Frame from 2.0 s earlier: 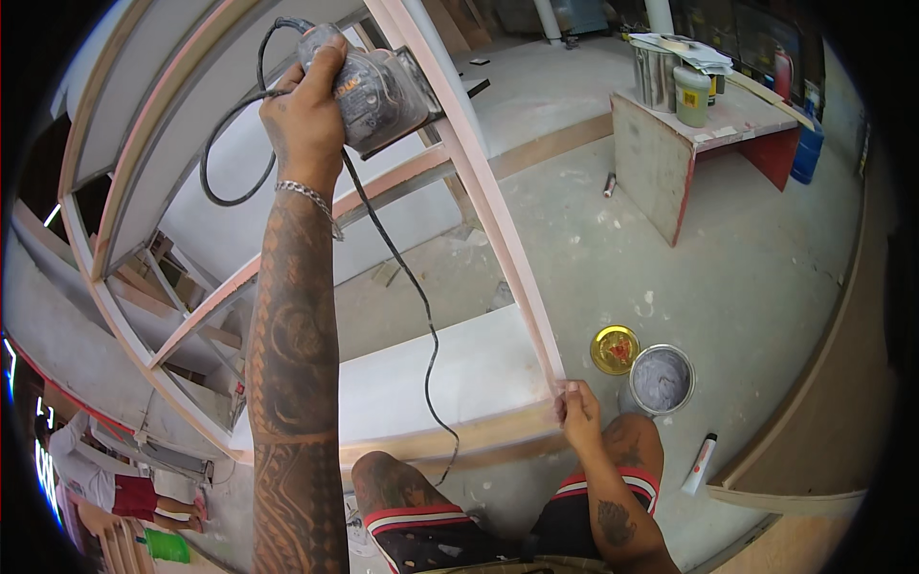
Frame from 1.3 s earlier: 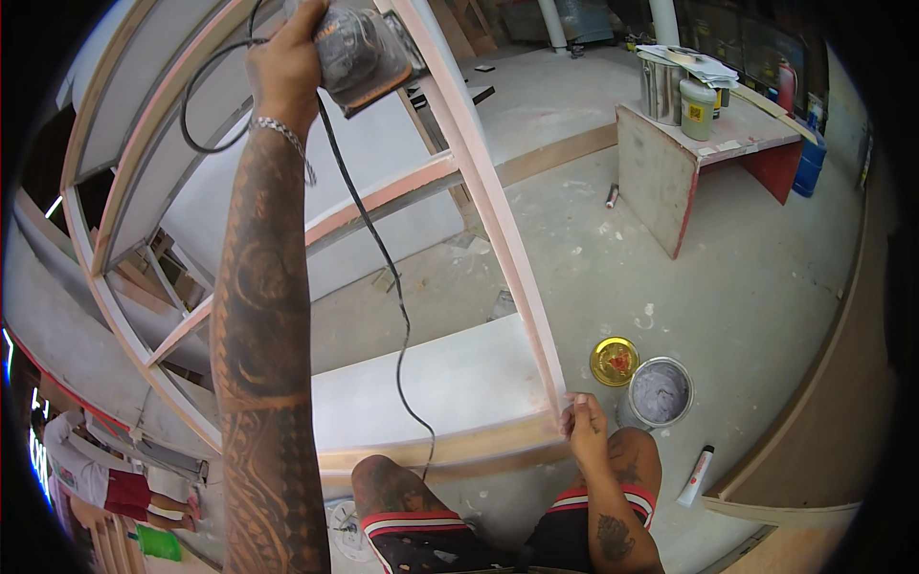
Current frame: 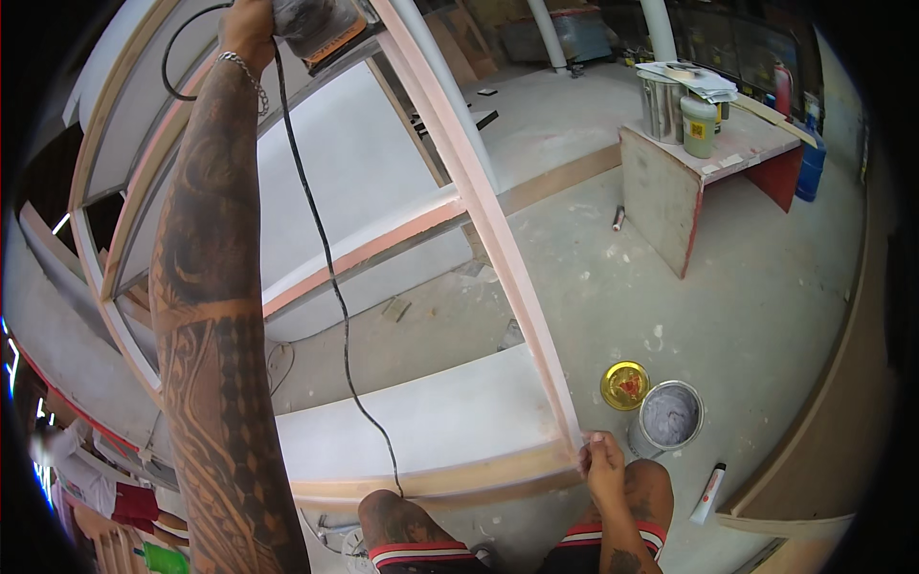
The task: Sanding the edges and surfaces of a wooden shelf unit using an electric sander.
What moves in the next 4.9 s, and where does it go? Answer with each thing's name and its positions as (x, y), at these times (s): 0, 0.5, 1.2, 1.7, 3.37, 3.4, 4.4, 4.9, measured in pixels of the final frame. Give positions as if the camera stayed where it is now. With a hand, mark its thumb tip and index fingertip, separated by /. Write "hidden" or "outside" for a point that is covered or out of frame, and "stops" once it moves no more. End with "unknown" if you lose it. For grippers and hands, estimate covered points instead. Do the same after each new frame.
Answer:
gray and orange corded electric sander: (319, 23) (318, 23) (310, 1) (322, 16) (378, 119) (379, 114) (424, 213) (413, 233)
left hand: outside outside outside outside (341, 70)/(350, 79) (344, 69)/(351, 78) (394, 173)/(401, 174) (385, 198)/(391, 194)
right hand: (596, 434)/(581, 439) (592, 437)/(578, 441) (587, 442)/(573, 446) (590, 436)/(576, 442) (598, 426)/(583, 433) (599, 426)/(584, 433) (596, 424)/(581, 428) (454, 341)/(475, 262)

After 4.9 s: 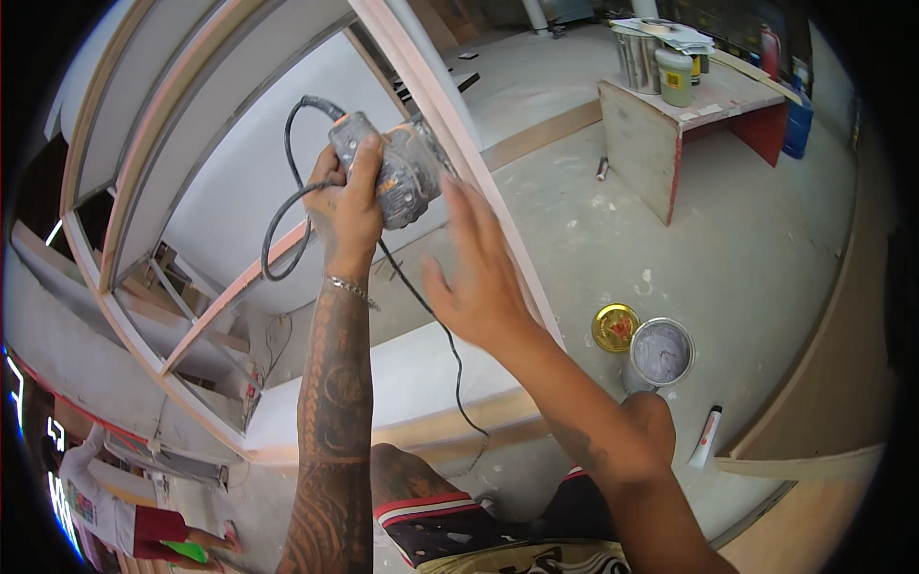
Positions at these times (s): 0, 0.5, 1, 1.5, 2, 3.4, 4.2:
gray and orange corded electric sander: (393, 169) (396, 177) (404, 178) (385, 195) (395, 183) (397, 191) (377, 205)
left hand: (367, 139)/(372, 138) (387, 148)/(387, 144) (391, 147)/(394, 144) (360, 165)/(367, 160) (381, 154)/(386, 152) (377, 167)/(381, 159) (348, 184)/(357, 177)
right hand: (437, 266)/(451, 187) (397, 221)/(411, 159) (399, 224)/(419, 159) (379, 237)/(388, 171) (387, 229)/(408, 163) (390, 241)/(409, 174) (375, 249)/(377, 186)

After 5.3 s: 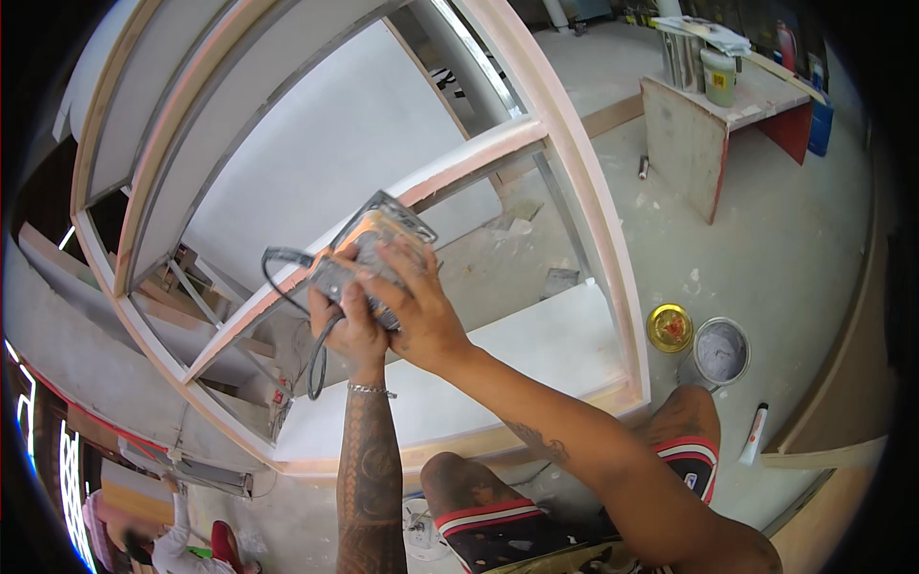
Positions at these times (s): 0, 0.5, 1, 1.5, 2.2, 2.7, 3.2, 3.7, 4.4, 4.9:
gray and orange corded electric sander: (373, 258) (432, 221) (471, 208) (529, 174) (436, 227) (313, 302) (301, 308) (356, 271) (257, 340) (324, 285)
left hand: (351, 279)/(334, 255) (470, 270)/(416, 227) (541, 256)/(537, 226) (587, 225)/(587, 194) (502, 276)/(498, 250) (347, 343)/(345, 323) (333, 348)/(330, 330) (388, 319)/(388, 306) (295, 364)/(294, 354) (372, 325)/(372, 310)
right hand: (380, 313)/(371, 269) (439, 277)/(460, 235) (475, 249)/(511, 228) (515, 212)/(546, 197) (430, 269)/(456, 251) (321, 348)/(343, 325) (309, 353)/(329, 329) (362, 321)/(384, 298) unknown

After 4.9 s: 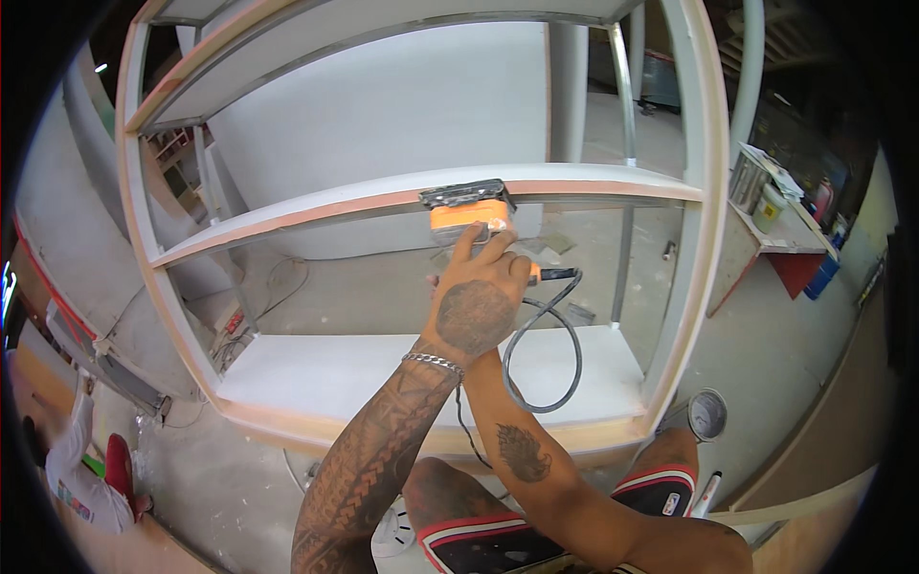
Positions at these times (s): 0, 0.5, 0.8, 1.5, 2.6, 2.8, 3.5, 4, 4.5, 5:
gray and orange corded electric sander: (472, 220) (607, 205) (537, 184) (644, 172) (544, 150) (461, 152) (494, 145) (642, 175) (496, 196) (642, 209)
left hand: (509, 283)/(516, 267) (656, 252)/(655, 213) (527, 163)/(514, 153) (650, 136)/(618, 137) (483, 432)/(481, 409) (386, 443)/(380, 407) (421, 428)/(417, 393) (457, 414)/(453, 377) (388, 431)/(374, 398) (446, 409)/(440, 387)

